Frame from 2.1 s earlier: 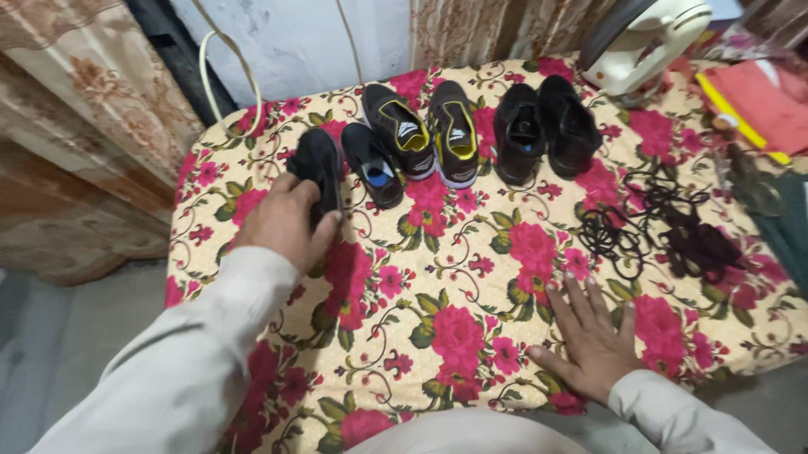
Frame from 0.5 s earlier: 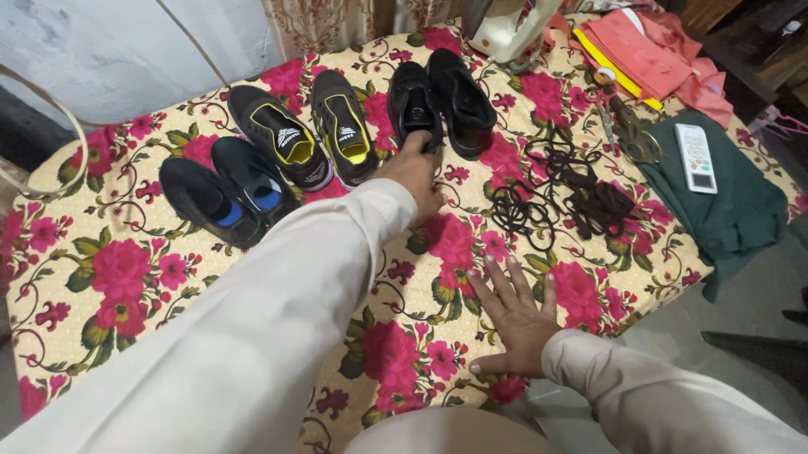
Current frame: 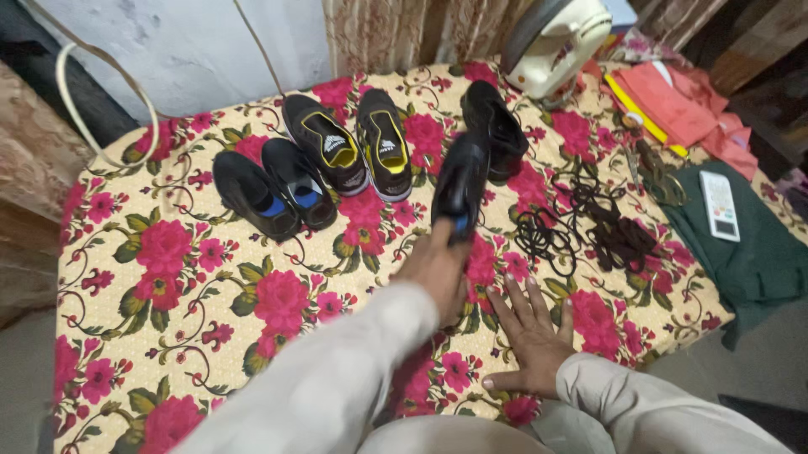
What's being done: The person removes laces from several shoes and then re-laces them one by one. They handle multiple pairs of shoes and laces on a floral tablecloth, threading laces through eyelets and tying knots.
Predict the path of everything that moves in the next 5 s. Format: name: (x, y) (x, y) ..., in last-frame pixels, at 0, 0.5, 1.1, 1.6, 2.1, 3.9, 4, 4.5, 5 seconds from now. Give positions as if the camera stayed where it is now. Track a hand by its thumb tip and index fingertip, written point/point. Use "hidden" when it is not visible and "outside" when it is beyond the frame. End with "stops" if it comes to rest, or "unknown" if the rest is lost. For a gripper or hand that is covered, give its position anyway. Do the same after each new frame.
glossy black lace-up shoe: (460, 187) (349, 292) (206, 328) (148, 338) (159, 340) (174, 338) (162, 367) stops
black shoelace: hidden hidden hidden hidden hidden (660, 129) (632, 140) (442, 216) (349, 323)
left hand: (455, 281)/(466, 253) (350, 398)/(355, 370) (232, 435)/(226, 394) (186, 441)/(178, 407) (191, 441)/(190, 411) (241, 395)/(227, 385) (308, 349)/(291, 328) (446, 242)/(439, 231) (290, 313)/(320, 324)
right hand: (486, 389)/(493, 291) (481, 386)/(490, 288) (481, 385)/(489, 288) (483, 385)/(488, 287) (484, 387)/(490, 289) (643, 100)/(632, 82) (643, 98)/(627, 78) (511, 170)/(482, 157) (392, 300)/(380, 292)

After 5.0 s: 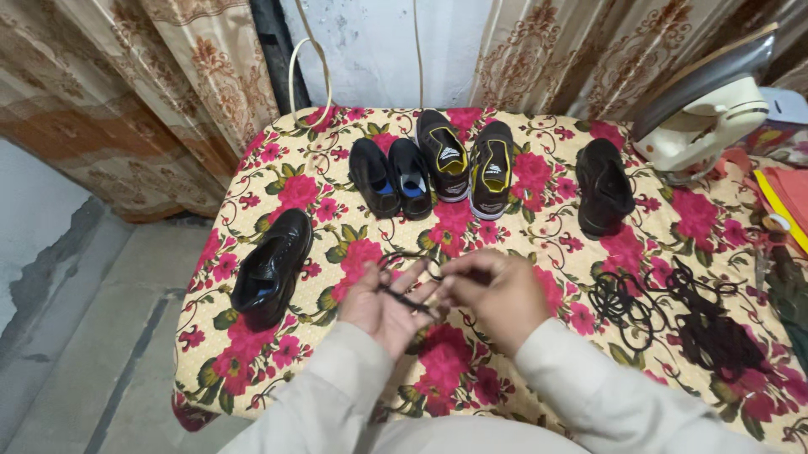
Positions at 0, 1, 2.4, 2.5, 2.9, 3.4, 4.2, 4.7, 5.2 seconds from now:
glossy black lace-up shoe: (271, 269) (271, 269) (271, 269) (271, 269) (271, 269) (271, 269) (275, 273) (213, 264) (206, 258)
black shoelace: (412, 290) hidden hidden (435, 306) (431, 316) hidden hidden hidden hidden
left hand: (370, 267)/(389, 284) (411, 275)/(424, 257) (424, 344)/(452, 294) (414, 359)/(449, 306) (411, 379)/(446, 318) (370, 319)/(382, 306) (258, 313)/(233, 304) (220, 304)/(197, 306) (238, 289)/(234, 283)
right hand: (453, 281)/(446, 272) (436, 268)/(413, 278) (476, 240)/(429, 272) (470, 242)/(421, 279) (464, 246)/(416, 291) (446, 258)/(412, 292) (473, 288)/(444, 315) (477, 299)/(450, 325) (468, 308)/(443, 331)

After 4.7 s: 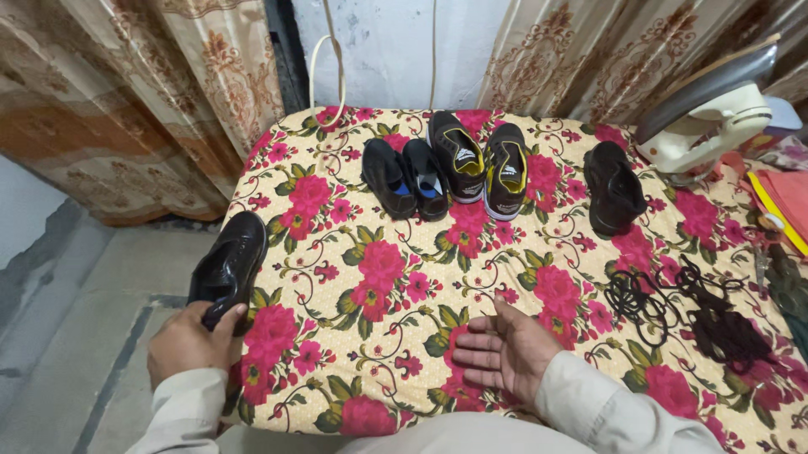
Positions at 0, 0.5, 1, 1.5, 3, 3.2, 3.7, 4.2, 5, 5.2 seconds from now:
glossy black lace-up shoe: (614, 188) (614, 188) (614, 188) (614, 188) (626, 185) (637, 181) (439, 241) (377, 246) (323, 272) (321, 274)
left hand: (239, 310)/(214, 312) (265, 293)/(258, 287) (244, 272)/(230, 233) (342, 335)/(308, 290) (455, 387)/(465, 338) (487, 358)/(476, 298) (423, 349)/(413, 286) (375, 326)/(353, 294) (327, 336)/(299, 304) (328, 337)/(295, 288)
right hand: (500, 300)/(471, 326) (490, 309)/(465, 332) (495, 336)/(478, 346) (495, 339)/(478, 348) (598, 231)/(604, 222) (587, 238)/(598, 217) (460, 374)/(440, 338) (430, 357)/(404, 315) (515, 373)/(502, 341) (565, 348)/(559, 325)

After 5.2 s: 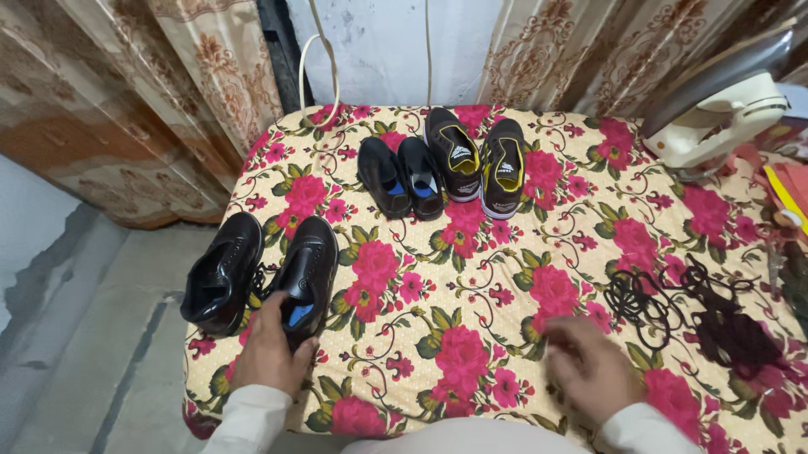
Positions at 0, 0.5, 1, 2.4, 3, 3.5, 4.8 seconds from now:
black shoelace: hidden hidden (659, 153) (479, 295) (516, 310) hidden hidden
left hand: (313, 340)/(280, 291) (336, 356)/(326, 309) (470, 302)/(444, 239) (478, 267)/(477, 275) (507, 346)/(509, 319) (566, 334)/(561, 272) (510, 338)/(522, 285)
right hand: (558, 354)/(553, 329) (671, 270)/(684, 256) (796, 54)/(686, 94) (514, 272)/(492, 276) (515, 259)/(497, 277) (501, 256)/(481, 260) (534, 258)/(464, 264)

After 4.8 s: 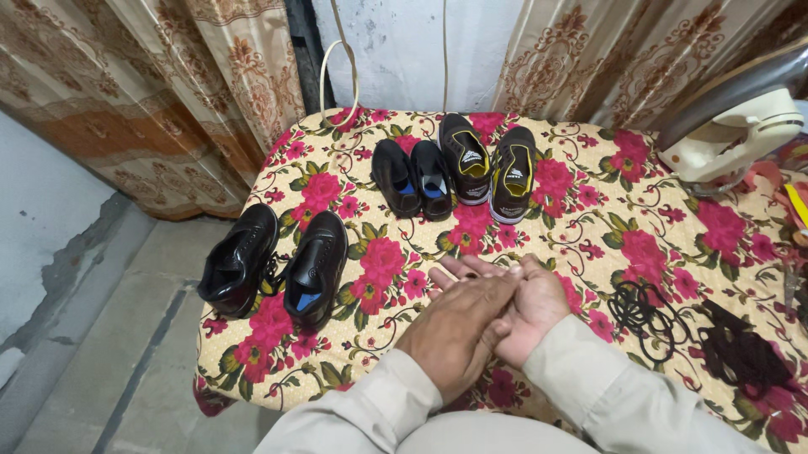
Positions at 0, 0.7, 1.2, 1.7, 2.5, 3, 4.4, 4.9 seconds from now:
gray sneaker with yellow trim: (513, 174) (513, 174) (513, 174) (513, 174) (513, 174) (513, 174) (410, 270) (411, 273)
black shoelace: hidden (498, 323) (477, 312) (429, 289) (360, 257) stops
left hand: (500, 327)/(513, 276) (484, 331)/(498, 282) (466, 343)/(489, 329) (370, 296)/(368, 268) (412, 318)/(381, 284) (420, 310)/(398, 297) (406, 347)/(403, 330) (409, 351)/(406, 338)
right hand: (530, 256)/(462, 258) (488, 267)/(456, 273) (507, 256)/(441, 282) (503, 258)/(445, 288) (555, 296)/(499, 313) (570, 317)/(532, 332) (580, 375)/(581, 376) (586, 381)/(585, 378)

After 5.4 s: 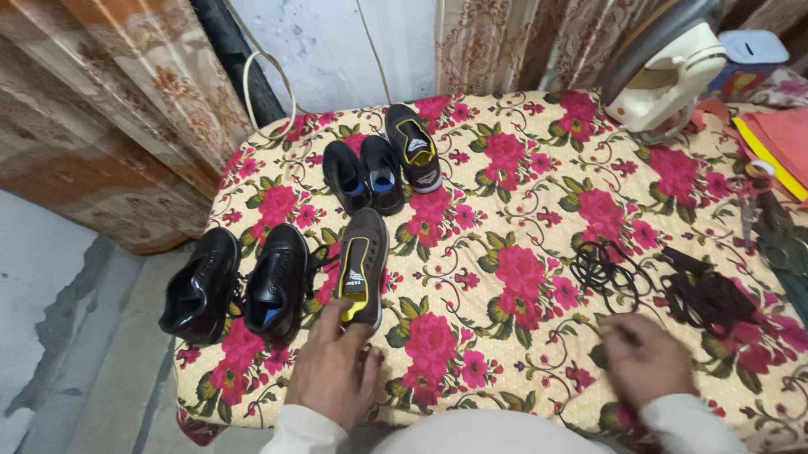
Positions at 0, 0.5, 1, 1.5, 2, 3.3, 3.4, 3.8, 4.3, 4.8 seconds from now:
dark brown shoelace: hidden hidden (543, 198) (515, 243) (534, 190) (485, 265) (488, 276) (477, 284) (464, 294) (430, 310)
left hand: (375, 354)/(371, 330) (397, 352)/(397, 330) (562, 256)/(505, 150) (466, 253)/(469, 254) (361, 229)/(366, 235) (483, 189)/(496, 183) (477, 221)/(484, 209) (492, 293)/(489, 238) (447, 315)/(455, 260) (410, 324)/(429, 285)
right hand: (608, 330)/(609, 320) (706, 263)/(712, 261) (568, 203)/(558, 196) (560, 235)/(561, 232) (708, 175)/(717, 189) (467, 241)/(442, 251) (476, 246)/(454, 250) (463, 236)/(447, 241) (443, 246)/(421, 253) (443, 234)/(389, 287)

